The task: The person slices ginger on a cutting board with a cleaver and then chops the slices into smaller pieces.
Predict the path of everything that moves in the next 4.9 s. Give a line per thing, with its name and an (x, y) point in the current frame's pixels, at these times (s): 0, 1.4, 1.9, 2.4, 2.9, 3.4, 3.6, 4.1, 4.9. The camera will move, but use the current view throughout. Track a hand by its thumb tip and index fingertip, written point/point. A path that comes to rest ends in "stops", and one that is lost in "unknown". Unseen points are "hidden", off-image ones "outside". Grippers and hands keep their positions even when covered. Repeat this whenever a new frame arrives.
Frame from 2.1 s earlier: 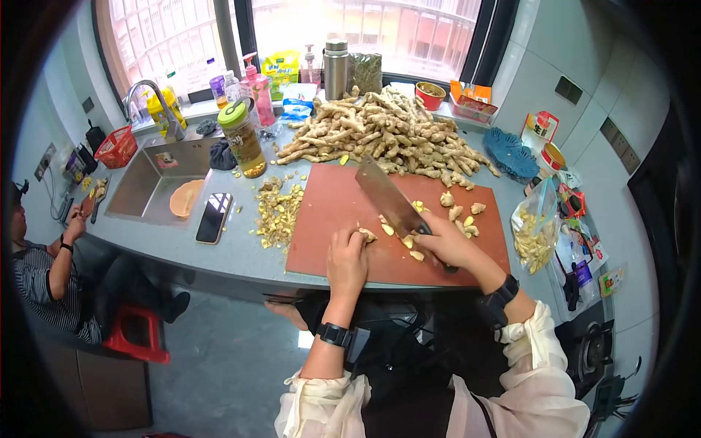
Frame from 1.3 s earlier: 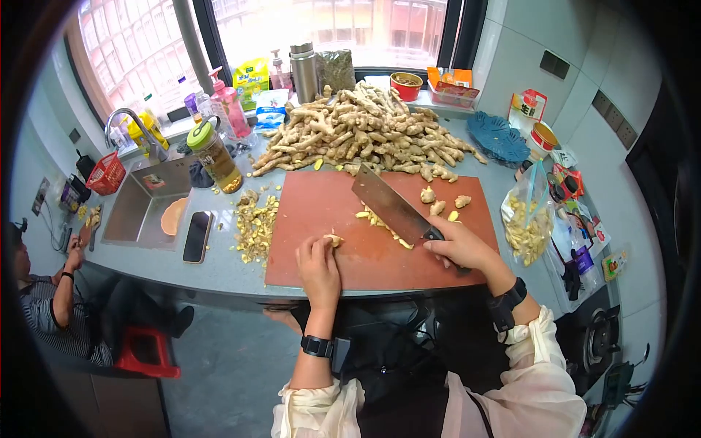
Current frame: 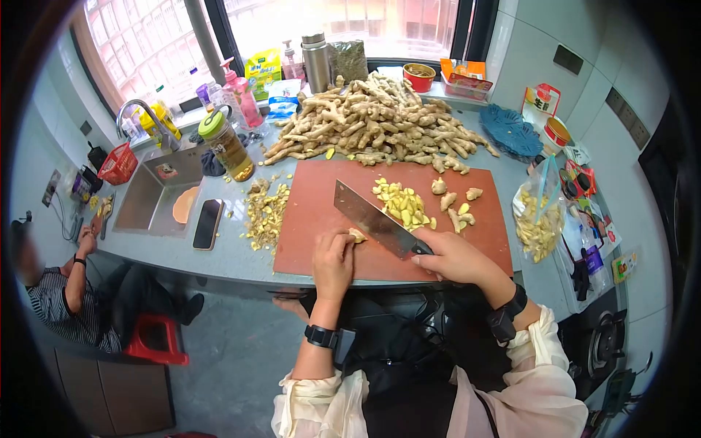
cleaver with black handle: (386, 228) (374, 232) (372, 218) (373, 226) (351, 223) (373, 227) (371, 226) (358, 222) (390, 214)
right hand: (417, 261)/(410, 247) (409, 261)/(411, 244) (396, 248)/(388, 229) (406, 254)/(401, 237) (381, 250)/(385, 236) (401, 256)/(404, 239) (400, 256)/(404, 240) (393, 251)/(397, 237) (418, 251)/(422, 235)

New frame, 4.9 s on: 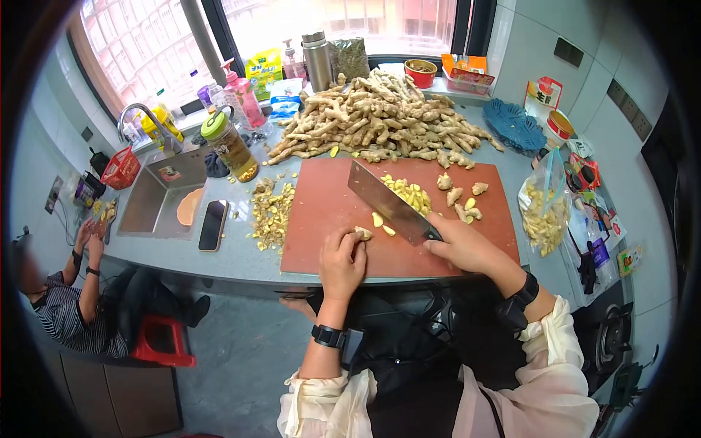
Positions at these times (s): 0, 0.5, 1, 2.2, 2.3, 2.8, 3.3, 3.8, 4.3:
cleaver with black handle: (396, 210) (386, 221) (384, 224) (381, 230) (382, 226) (373, 223) (367, 219) (371, 220) (361, 220)
left hand: (360, 243)/(361, 237) (358, 241)/(355, 234) (357, 240)/(348, 229) (354, 242)/(350, 231) (355, 241)/(352, 228) (352, 238)/(351, 227) (352, 240)/(348, 233) (358, 242)/(351, 240) (357, 242)/(352, 241)
right hand: (426, 247)/(430, 231) (421, 252)/(416, 234) (416, 259)/(416, 240) (414, 265)/(413, 249) (415, 262)/(413, 245) (404, 258)/(408, 242) (396, 253)/(399, 237) (404, 252)/(407, 237) (400, 248)/(403, 236)

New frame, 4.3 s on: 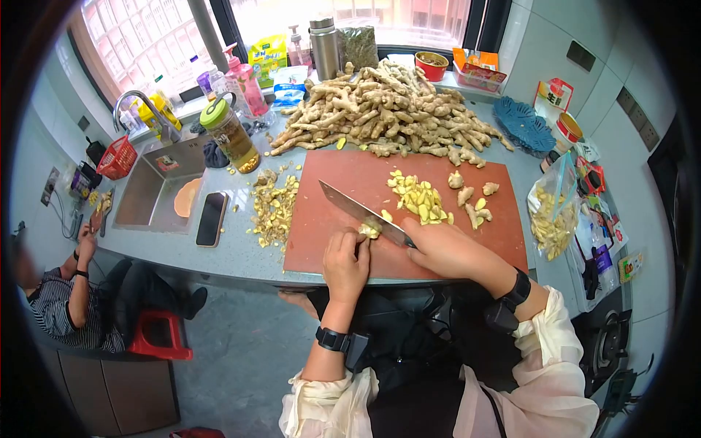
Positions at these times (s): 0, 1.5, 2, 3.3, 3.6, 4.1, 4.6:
cleaver with black handle: (371, 219) (357, 209) (405, 200) (458, 197) (457, 199) (460, 197) (458, 203)
right hand: (412, 250)/(416, 237) (385, 239)/(390, 223) (429, 243)/(427, 233) (467, 239)/(462, 218) (468, 239)/(463, 221) (467, 239)/(463, 222) (461, 240)/(459, 221)

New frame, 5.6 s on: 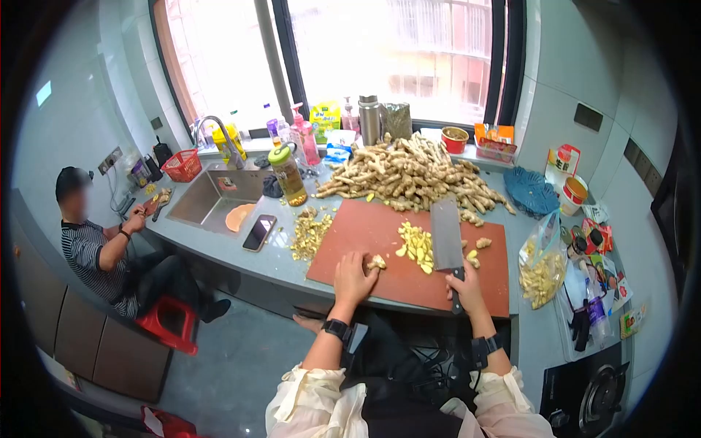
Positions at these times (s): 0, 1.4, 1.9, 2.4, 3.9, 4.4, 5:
right hand: (447, 277)/(450, 257) (450, 273)/(453, 264) (449, 275)/(453, 264) (449, 274)/(452, 263) (454, 274)/(464, 254) (451, 274)/(458, 257) (464, 274)/(473, 256)

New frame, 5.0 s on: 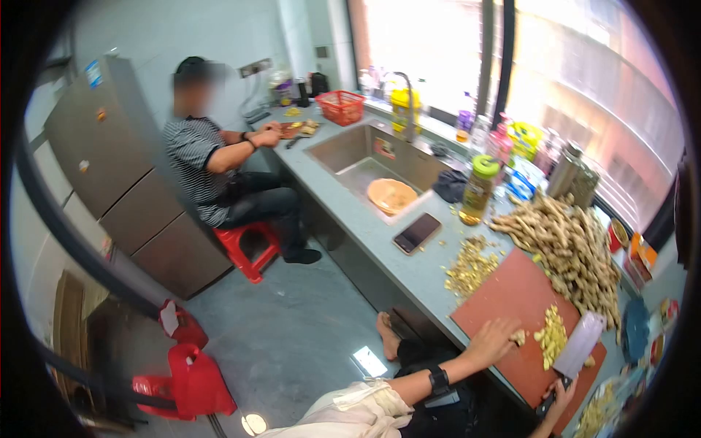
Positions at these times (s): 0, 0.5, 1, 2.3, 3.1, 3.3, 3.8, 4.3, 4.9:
cleaver with black handle: (573, 354) (577, 355) (548, 336) (528, 314) (538, 334) (533, 334) (542, 332) (536, 334) (535, 324)
left hand: (509, 343)/(517, 320) (513, 343)/(517, 333) (513, 342)/(516, 334) (513, 339)/(515, 335) stops
right hand: (561, 381)/(575, 368) (560, 381)/(565, 373) (545, 379)/(551, 361) (526, 349)/(535, 342) (535, 369)/(542, 360) (530, 366)/(538, 357) (539, 370)/(546, 358) (534, 370)/(542, 359) (532, 357)/(541, 351)

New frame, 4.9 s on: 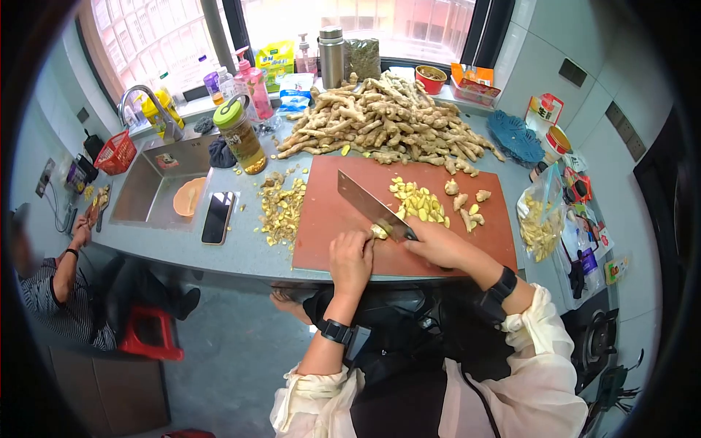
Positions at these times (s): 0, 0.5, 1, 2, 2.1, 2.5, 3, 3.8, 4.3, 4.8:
cleaver with black handle: (379, 212) (371, 210) (403, 211) (388, 216) (385, 220) (380, 227) (374, 231) (395, 203) (415, 212) (406, 220)
left hand: (371, 242)/(369, 238) (370, 242)/(368, 239) (373, 242)/(369, 234) (369, 241)/(362, 237) (370, 242)/(361, 240) (367, 245)/(361, 244) (368, 245)/(362, 246) (352, 238)/(346, 231) (382, 232)/(377, 223) (374, 235)/(369, 223)
right hand: (405, 242)/(410, 230) (393, 242)/(399, 229) (428, 248)/(429, 237) (417, 251)/(415, 239) (416, 257)/(415, 243) (411, 262)/(411, 243) (407, 266)/(414, 254) (416, 243)/(412, 225) (435, 251)/(433, 240) (430, 258)/(430, 248)

